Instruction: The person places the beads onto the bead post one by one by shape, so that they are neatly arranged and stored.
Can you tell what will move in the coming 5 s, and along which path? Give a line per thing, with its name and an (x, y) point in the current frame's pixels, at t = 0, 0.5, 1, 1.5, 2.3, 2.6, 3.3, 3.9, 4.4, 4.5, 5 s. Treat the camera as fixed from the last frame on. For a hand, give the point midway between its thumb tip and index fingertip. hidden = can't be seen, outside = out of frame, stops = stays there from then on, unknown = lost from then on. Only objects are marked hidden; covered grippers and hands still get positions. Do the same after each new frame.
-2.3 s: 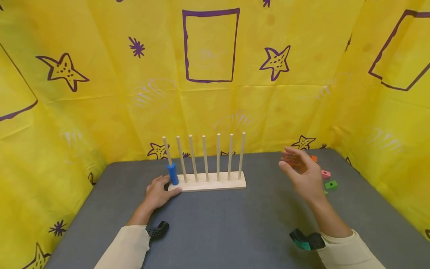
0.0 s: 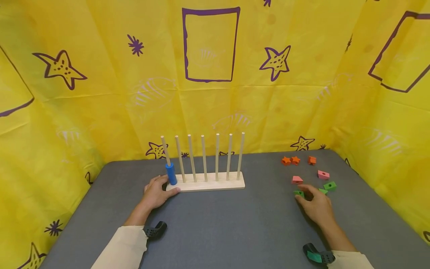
green triangular bead: (299, 194) (293, 185) (281, 166) (264, 147) (220, 130) (206, 127) (188, 130) (187, 138) (188, 141) (188, 143) (190, 151)
right hand: (297, 192) (294, 184) (282, 167) (267, 146) (220, 127) (205, 123) (185, 126) (182, 132) (182, 137) (184, 136) (186, 145)

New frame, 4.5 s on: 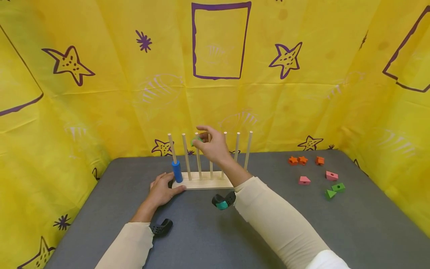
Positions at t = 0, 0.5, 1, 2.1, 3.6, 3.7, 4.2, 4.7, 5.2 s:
green triangular bead: (196, 141) (197, 150) (197, 159) (198, 176) stops
right hand: (191, 135) (193, 143) (194, 153) (197, 170) (223, 162) (230, 160) (272, 156) (309, 164) (329, 174)

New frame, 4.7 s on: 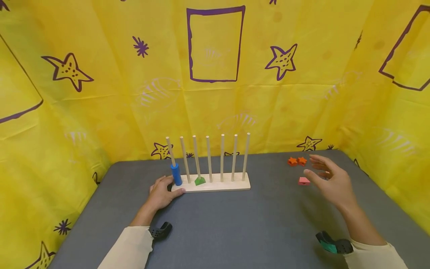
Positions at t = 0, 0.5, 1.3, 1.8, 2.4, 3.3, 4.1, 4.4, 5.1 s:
green triangular bead: (329, 194) (329, 194) (329, 194) (331, 195) (327, 180) (291, 156) (218, 133) (201, 128) (192, 135)
right hand: (306, 165) (328, 174) (329, 189) (328, 194) (323, 178) (286, 153) (213, 132) (196, 127) (187, 134)

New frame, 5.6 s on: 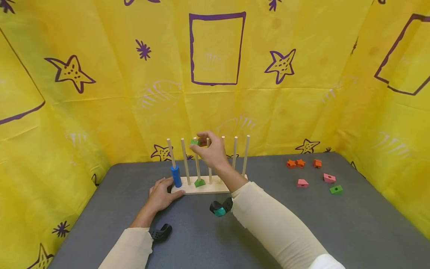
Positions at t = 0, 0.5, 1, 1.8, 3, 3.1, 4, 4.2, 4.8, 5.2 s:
green triangular bead: (195, 142) (196, 151) (196, 157) (197, 170) (198, 179) stops
right hand: (190, 141) (192, 149) (192, 157) (194, 169) (201, 170) (203, 166) (271, 150) (293, 153) (342, 166) (345, 176)

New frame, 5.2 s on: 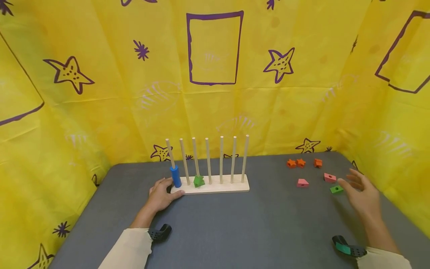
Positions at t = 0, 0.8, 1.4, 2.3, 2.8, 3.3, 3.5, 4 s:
green triangular bead: (337, 190) (336, 189) (333, 193) (340, 184) (330, 172) (314, 156) (303, 151) (270, 139)
right hand: (345, 175) (339, 189) (335, 193) (335, 183) (330, 172) (315, 155) (305, 148) (269, 135)

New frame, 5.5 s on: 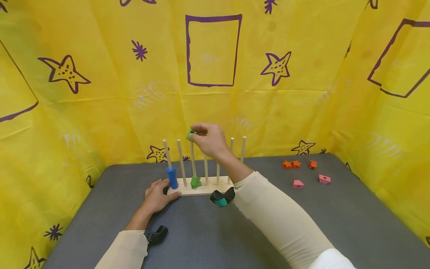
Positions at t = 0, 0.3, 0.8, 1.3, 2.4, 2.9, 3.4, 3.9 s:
green triangular bead: (191, 136) (191, 139) (191, 144) (192, 155) (194, 174) stops
right hand: (186, 132) (185, 136) (187, 139) (189, 149) (191, 169) (192, 172) (201, 167) (230, 157)

